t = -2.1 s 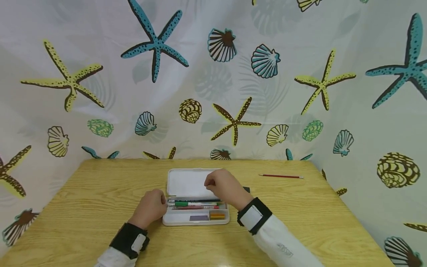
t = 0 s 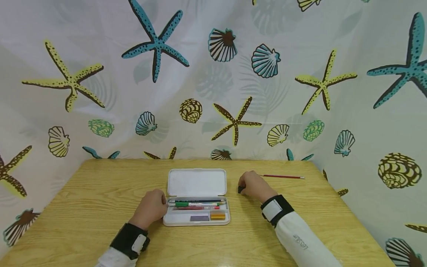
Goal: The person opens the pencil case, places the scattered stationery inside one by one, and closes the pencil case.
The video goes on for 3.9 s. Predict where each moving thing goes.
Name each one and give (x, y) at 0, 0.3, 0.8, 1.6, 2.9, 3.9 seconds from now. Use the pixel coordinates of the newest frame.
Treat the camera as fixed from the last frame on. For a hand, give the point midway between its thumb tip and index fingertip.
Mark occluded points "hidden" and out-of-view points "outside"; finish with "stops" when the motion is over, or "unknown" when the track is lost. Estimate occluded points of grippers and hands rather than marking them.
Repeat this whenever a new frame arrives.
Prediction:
black eraser: (242, 189) (240, 188) (234, 188) (211, 195) (178, 216) (178, 218)
right hand: (240, 188) (239, 188) (232, 189) (211, 195) (179, 215) (181, 212)

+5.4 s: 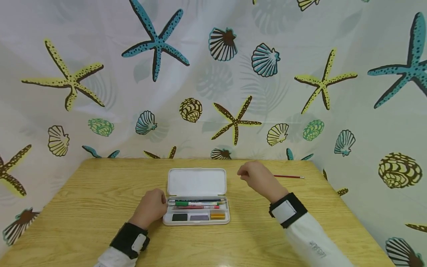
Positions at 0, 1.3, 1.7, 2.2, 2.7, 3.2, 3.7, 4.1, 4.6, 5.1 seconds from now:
red pencil: (282, 177) (282, 177) (275, 175) (275, 175) (274, 178) (273, 180) (267, 179) (261, 180) (251, 177) (226, 178)
right hand: (239, 175) (272, 168) (271, 170) (272, 173) (273, 176) (273, 178) (266, 177) (259, 177) (250, 175) (228, 178)

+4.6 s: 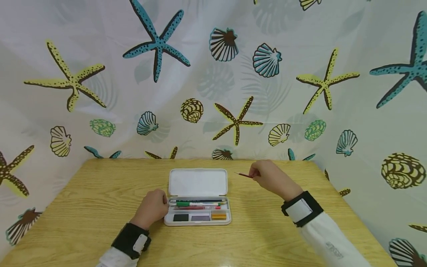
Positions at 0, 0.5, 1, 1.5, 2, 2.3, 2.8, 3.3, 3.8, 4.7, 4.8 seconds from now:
red pencil: (252, 177) (228, 178) (207, 185) (190, 194) (188, 195) (189, 198) (190, 199) (198, 201) stops
right hand: (251, 175) (229, 178) (210, 184) (192, 191) (191, 193) (191, 194) (193, 195) (198, 189) (216, 168) (225, 173) (226, 173)

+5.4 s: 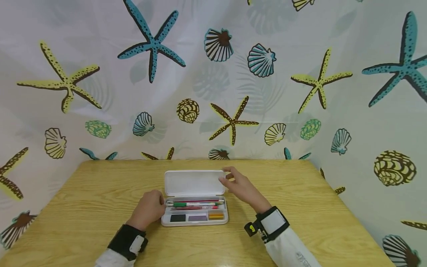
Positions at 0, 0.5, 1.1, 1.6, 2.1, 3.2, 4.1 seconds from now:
left hand: (167, 204) (168, 203) (165, 202) (179, 189) (190, 202) (190, 204) unknown
right hand: (221, 172) (217, 186) (212, 194) (210, 199) (209, 202) (209, 205) unknown

